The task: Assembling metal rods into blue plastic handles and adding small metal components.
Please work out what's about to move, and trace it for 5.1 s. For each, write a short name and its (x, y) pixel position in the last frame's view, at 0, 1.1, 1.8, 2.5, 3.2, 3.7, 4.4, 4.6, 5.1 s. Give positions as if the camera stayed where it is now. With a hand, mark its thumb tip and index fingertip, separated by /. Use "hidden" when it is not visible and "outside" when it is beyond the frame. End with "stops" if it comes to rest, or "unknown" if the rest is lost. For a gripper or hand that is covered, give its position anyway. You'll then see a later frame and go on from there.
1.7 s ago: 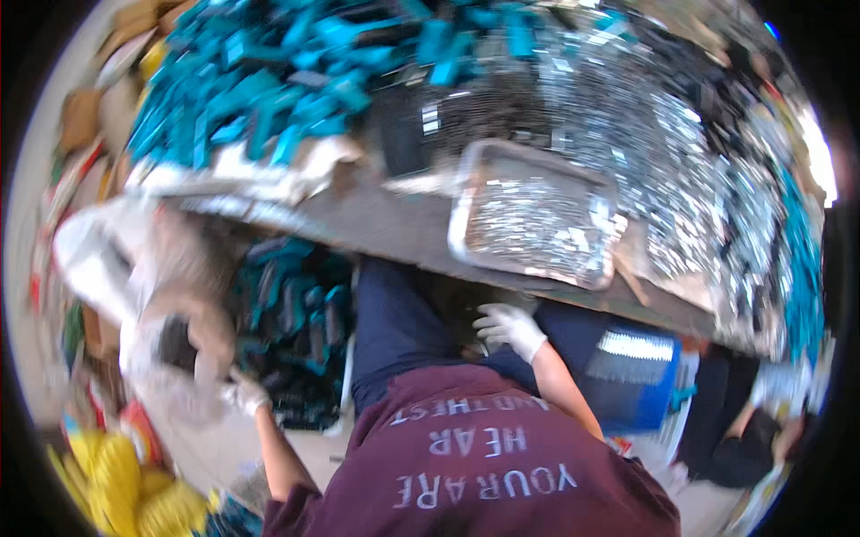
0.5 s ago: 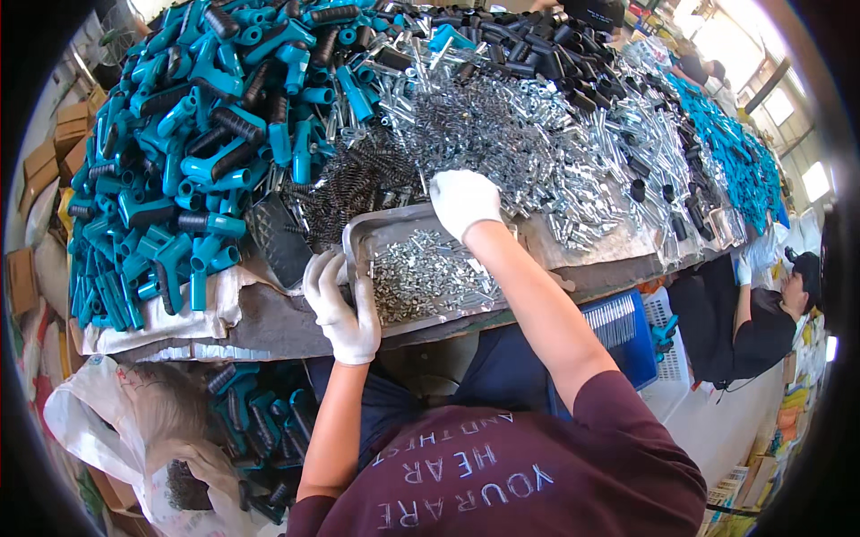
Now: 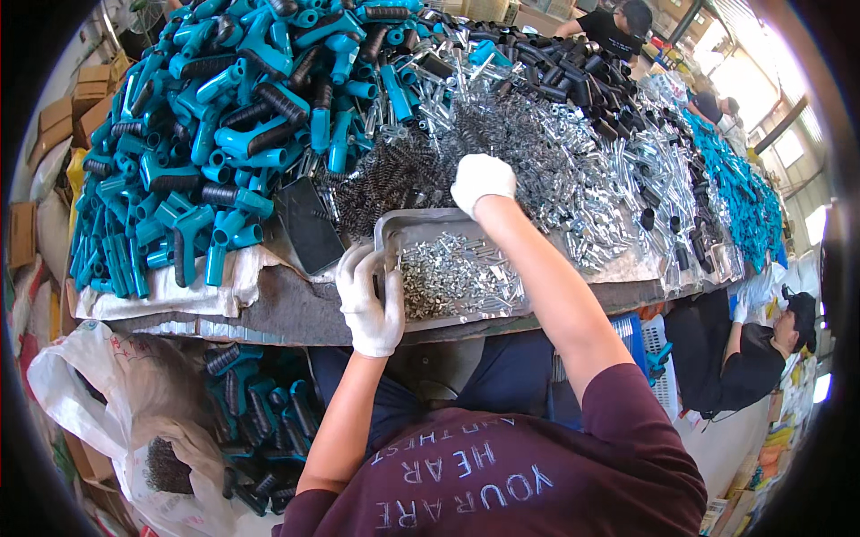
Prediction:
silver metal tube: hidden (380, 279) (384, 283) (378, 278) (452, 300) (446, 307) (357, 263) stops
left hand: (390, 272)/(380, 255) (380, 290)/(372, 281) (382, 294)/(376, 285) (376, 292)/(368, 281) (460, 313)/(454, 283) (441, 320)/(435, 302) (361, 273)/(360, 276) (363, 276)/(363, 278) (365, 277)/(362, 284)
right hand: (466, 178)/(469, 182) (427, 110)/(431, 107) (455, 107)/(458, 106) (450, 101)/(463, 84) (480, 301)/(449, 345) (503, 279)/(492, 288) (522, 163)/(534, 159) (531, 153)/(544, 147) (523, 170)/(536, 166)

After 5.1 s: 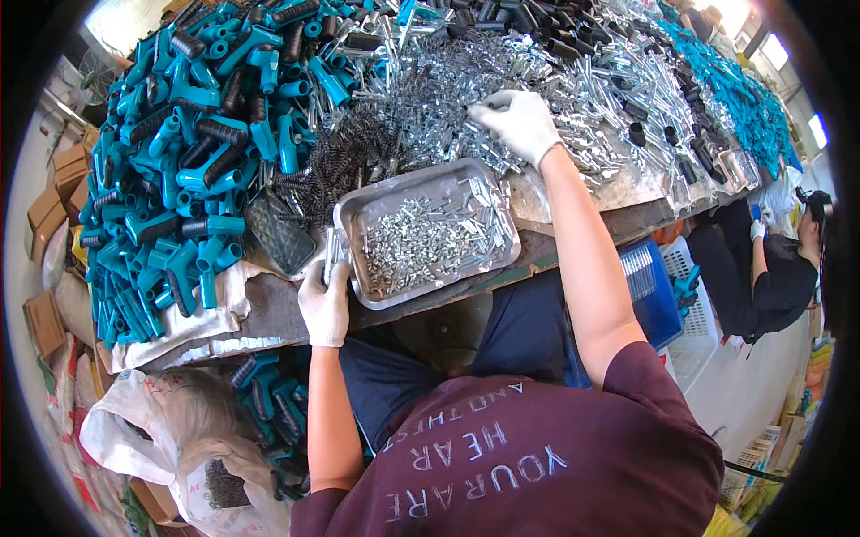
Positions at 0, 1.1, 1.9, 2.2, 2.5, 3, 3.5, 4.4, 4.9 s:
silver metal tube: (332, 252) (380, 193) (294, 164) (390, 145) (403, 140) (461, 284) (389, 262) (310, 259) (424, 279)
small coil spring: (496, 106) (502, 226) (532, 227) (484, 252) (510, 251) (517, 279) hidden hidden hidden
left hand: (341, 264)/(343, 271) (413, 224)/(415, 207) (332, 181)/(337, 172) (387, 160)/(385, 144) (402, 150)/(389, 147) (451, 293)/(454, 270) (382, 276)/(376, 282) (303, 267)/(316, 277) (442, 292)/(437, 289)
right hand: (472, 116)/(490, 108) (477, 219)/(482, 208) (512, 219)/(516, 194) (467, 265)/(462, 237) (497, 255)/(489, 235) (497, 292)/(488, 264) (537, 329)/(515, 326) (615, 270)/(620, 277) (545, 263)/(533, 262)

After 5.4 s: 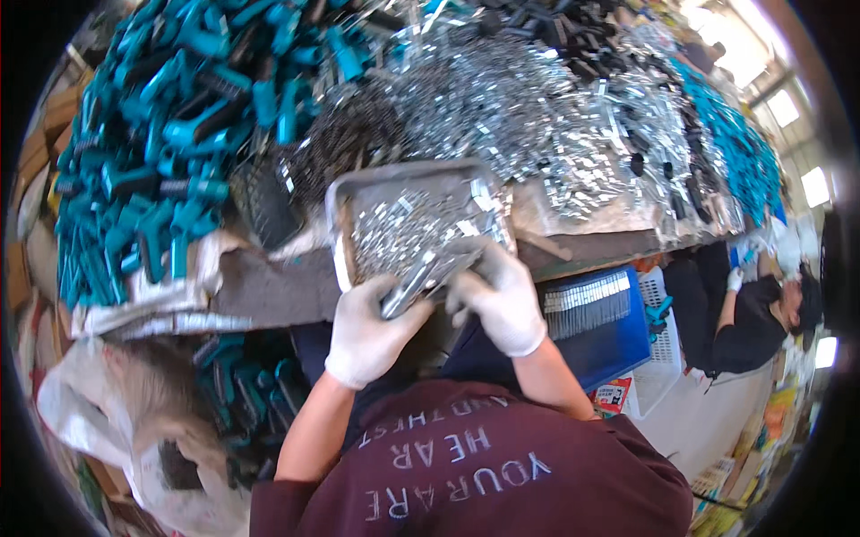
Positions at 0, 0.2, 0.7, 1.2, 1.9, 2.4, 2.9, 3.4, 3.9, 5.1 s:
silver metal tube: (407, 286) (402, 285) (391, 297) (405, 280) (332, 267) (334, 261) (330, 267) (422, 302) hidden hidden
thin metal rod: (454, 264) (524, 230) (447, 259) (437, 251) hidden hidden hidden hidden hidden hidden
teal slotted plastic sleeve: (288, 110) (288, 110) (288, 110) (288, 110) (288, 110) (294, 117) (375, 110) (492, 273) (462, 299) (416, 255)
left hand: (425, 304)/(408, 305) (395, 306)/(394, 314) (394, 309)/(387, 305) (395, 299)/(396, 313) (323, 285)/(328, 301) (326, 278)/(330, 294) (321, 287)/(331, 300) (412, 308)/(404, 325) (419, 297)/(426, 303) (420, 282)/(405, 262)
right hand: (456, 275)/(450, 252) (534, 224)/(516, 221) (477, 235)/(459, 240) (435, 250)/(413, 248) (355, 143)/(357, 121) (300, 105)/(296, 104) (396, 125)/(400, 98) (515, 246)/(506, 244) (490, 271)/(475, 281) (432, 262)/(432, 257)

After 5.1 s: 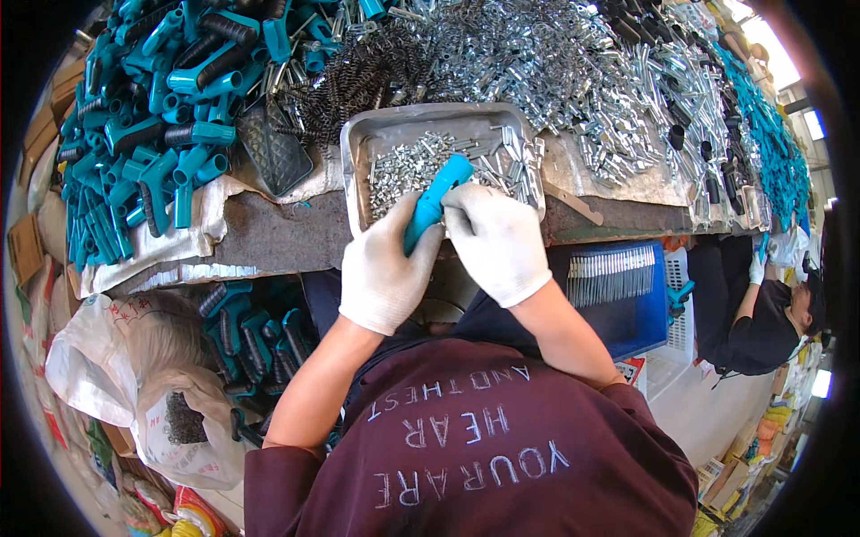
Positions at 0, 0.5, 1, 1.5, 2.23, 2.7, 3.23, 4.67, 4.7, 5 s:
silver metal tube: hidden hidden hidden hidden hidden (526, 260) (489, 285) (507, 285) stops
teal slotted plastic sleeve: (435, 201) (481, 200) (470, 185) (470, 173) (475, 174) (557, 189) (479, 198) (496, 204) (497, 205) (496, 198)
left hand: (439, 232)/(423, 209) (475, 236)/(471, 219) (462, 223)/(460, 208) (458, 210)/(460, 200) (466, 209)/(465, 204) (442, 188)/(436, 181) (448, 195)/(447, 188) (439, 187)/(437, 180) (436, 183)/(433, 176) (475, 194)/(477, 190)
right hand: (453, 210)/(454, 205) (493, 200)/(477, 198) (546, 181)/(540, 175) (581, 143)/(594, 140) (572, 169)/(583, 147) (572, 186)/(545, 183) (496, 199)/(473, 202) (516, 192)/(481, 198) stops

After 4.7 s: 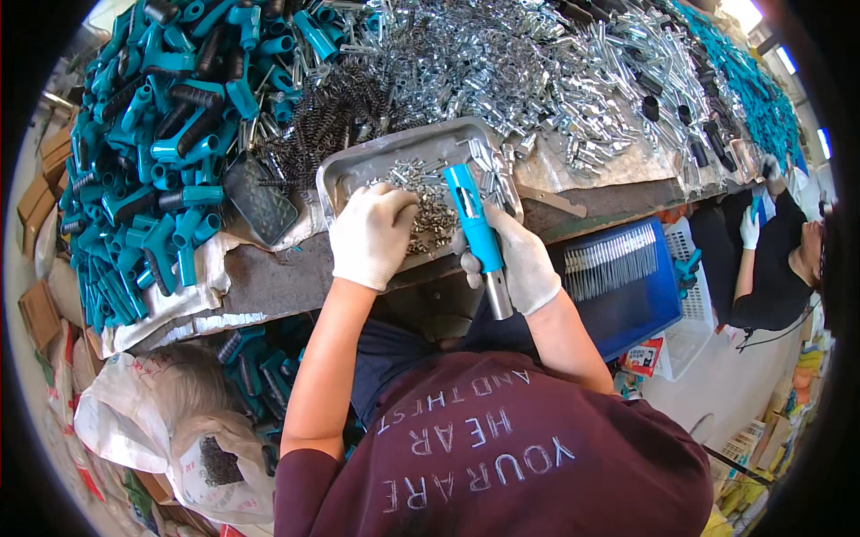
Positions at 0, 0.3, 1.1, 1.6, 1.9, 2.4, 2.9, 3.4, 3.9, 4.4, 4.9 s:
silver metal tube: (499, 295) (497, 295) (483, 273) (474, 259) (480, 256) (495, 294) (485, 276) (478, 261) (479, 264) (480, 267) (481, 284)
teal slotted plastic sleeve: (473, 219) (470, 213) (499, 168) (459, 191) (464, 190) (432, 233) (436, 204) (441, 205) (445, 219) (443, 217) (439, 227)
black plastic grip sleeve: outside outside outside outside outside (380, 182) (416, 184) (424, 176) (426, 187) (423, 184) (410, 207)
teal pistol handle with black grip: (196, 97) (196, 97) (196, 97) (196, 97) (196, 97) (196, 97) (196, 97) (196, 97) (196, 97) (188, 81) (319, 107)
left hand: (414, 208)/(411, 201) (449, 213)/(451, 209) (489, 226)/(488, 278) outside (348, 1)/(349, 4) (353, 200)/(362, 171) (384, 155)/(361, 143) (299, 84)/(300, 78) (417, 155)/(389, 180) (207, 96)/(209, 81) (315, 89)/(304, 59)
right hand: (493, 203)/(460, 213) (490, 200)/(458, 212) (521, 161)/(486, 166) (463, 192)/(451, 194) (472, 192)/(452, 198) (445, 240)/(437, 257) (420, 202)/(426, 168) (435, 186)/(425, 191) (438, 207)/(426, 199) (437, 204)/(425, 196) (424, 225)/(418, 209)

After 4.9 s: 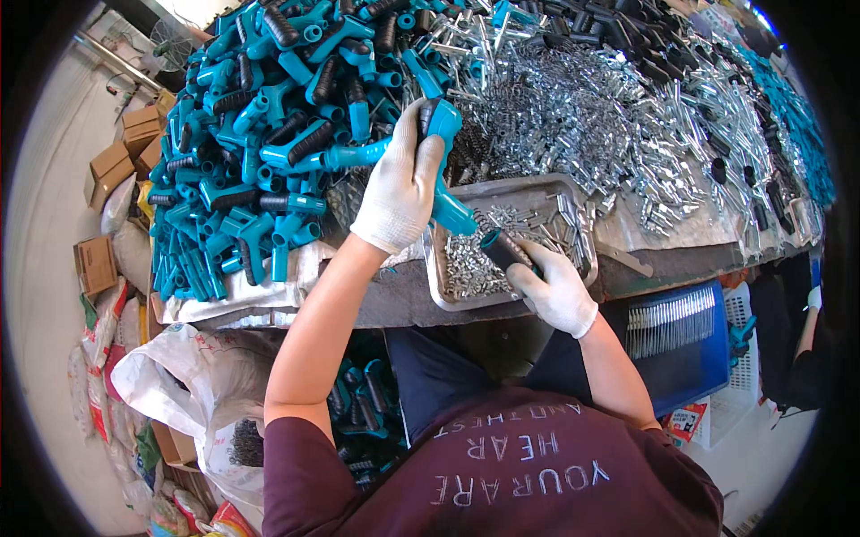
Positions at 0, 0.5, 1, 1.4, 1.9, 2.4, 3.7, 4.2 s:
silver metal tube: (552, 329) (551, 345) (549, 364) hidden hidden hidden (635, 307) (640, 283)
teal slotted plastic sleeve: (524, 273) (531, 287) (522, 319) (528, 340) (549, 363) (577, 320) (680, 311) (675, 308)
black plastic grip sleeve: (504, 252) (508, 277) (494, 289) (506, 317) (546, 335) (581, 284) (754, 311) (729, 320)
teal pistol handle with black grip: (438, 154) (444, 169) (460, 180) (456, 229) (482, 250) (521, 203) (750, 319) (734, 345)
teal pistol handle with black grip: (352, 156) (352, 232) stops
left hand: (435, 137)/(423, 106) (441, 143)/(426, 121) (487, 197)/(468, 173) (414, 157)/(480, 155) (455, 163)/(489, 170) (474, 168)/(497, 188) (604, 219)/(586, 212) (600, 269)/(598, 256)
right hand: (512, 269)/(507, 254) (515, 289)/(517, 263) (515, 273)/(508, 309) (516, 309)/(497, 327) (542, 341)/(518, 348) (566, 291)/(552, 301) (669, 299)/(643, 277) (644, 292)/(643, 264)

